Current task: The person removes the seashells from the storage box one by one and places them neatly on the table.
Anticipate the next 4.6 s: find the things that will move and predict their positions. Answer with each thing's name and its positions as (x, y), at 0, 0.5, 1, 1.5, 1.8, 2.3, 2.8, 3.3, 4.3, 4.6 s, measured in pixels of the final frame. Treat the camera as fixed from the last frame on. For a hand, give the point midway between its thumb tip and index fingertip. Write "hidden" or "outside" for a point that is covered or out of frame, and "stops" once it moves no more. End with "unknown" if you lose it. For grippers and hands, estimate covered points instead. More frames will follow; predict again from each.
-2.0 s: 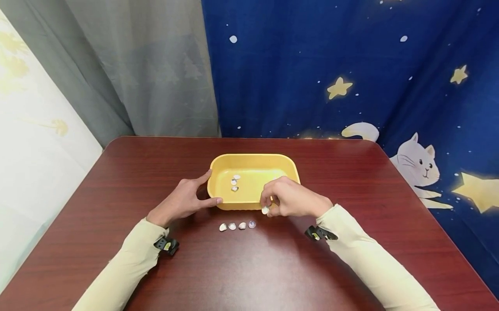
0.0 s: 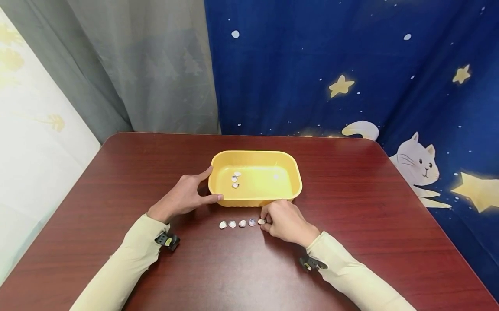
right hand: (259, 225) (261, 224) (263, 220) (260, 198) (248, 189) (233, 174) (229, 174) (232, 175) (232, 173) (234, 170)

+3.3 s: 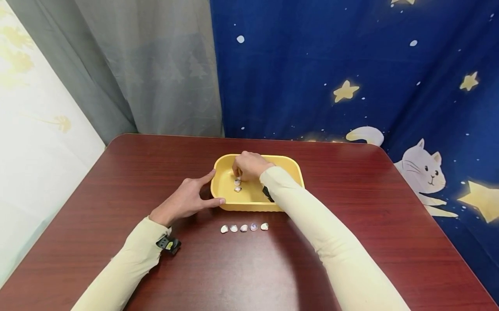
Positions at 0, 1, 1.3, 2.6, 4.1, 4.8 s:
round white seashell: (239, 178) (239, 177) (242, 174) (247, 177) (270, 218) (275, 227)
right hand: (235, 178) (235, 177) (237, 174) (241, 177) (266, 217) (275, 228)

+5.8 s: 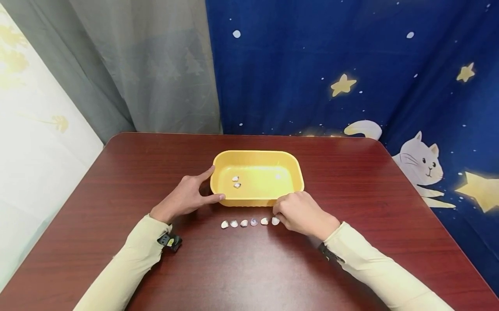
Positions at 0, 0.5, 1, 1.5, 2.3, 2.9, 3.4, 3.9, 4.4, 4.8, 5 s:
right hand: (277, 217) (273, 186) (263, 159) (270, 164) (275, 173) (274, 170) (277, 174) (279, 176) (273, 181) (262, 185) (261, 186)

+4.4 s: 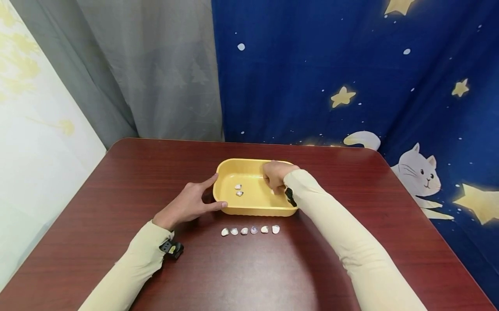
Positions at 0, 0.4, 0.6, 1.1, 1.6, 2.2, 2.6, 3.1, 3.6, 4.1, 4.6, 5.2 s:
pale white seashell: hidden hidden hidden hidden hidden hidden hidden (259, 182) (256, 188) (248, 219) (232, 238) (230, 240)
right hand: (274, 189) (263, 193) (262, 193) (261, 194) (261, 191) (260, 195) (262, 192) (255, 186) (251, 190) (243, 224) (230, 241) (225, 242)

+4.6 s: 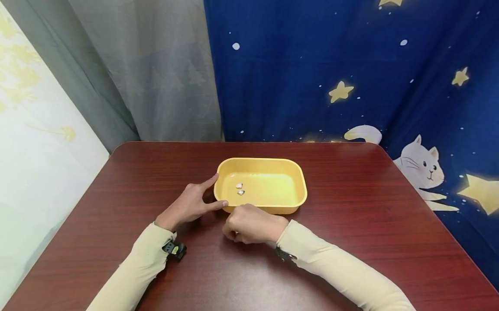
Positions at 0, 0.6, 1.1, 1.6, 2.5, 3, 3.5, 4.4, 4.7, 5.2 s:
white ridged seashell: (239, 186) (239, 186) (239, 186) (239, 186) (239, 186) (240, 185) (243, 185) (246, 185) (247, 194) (244, 218)
right hand: (231, 239) (227, 240) (240, 207) (243, 187) (232, 184) (237, 184) (238, 185) (244, 185) (244, 193) (241, 217)

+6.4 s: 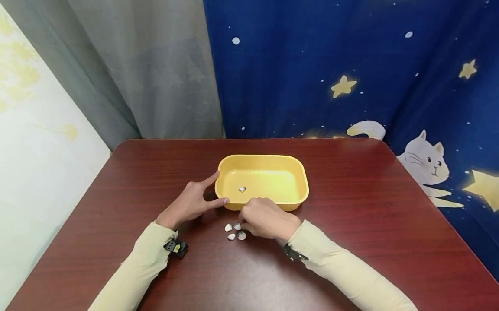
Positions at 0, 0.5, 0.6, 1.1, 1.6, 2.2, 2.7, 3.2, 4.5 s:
white seashell with dark edge: (242, 189) (242, 189) (242, 189) (242, 189) (242, 189) (243, 189) (245, 183) (246, 192) (258, 233)
right hand: (241, 229) (244, 206) (243, 199) (235, 185) (240, 189) (240, 188) (240, 183) (240, 193) (253, 234)

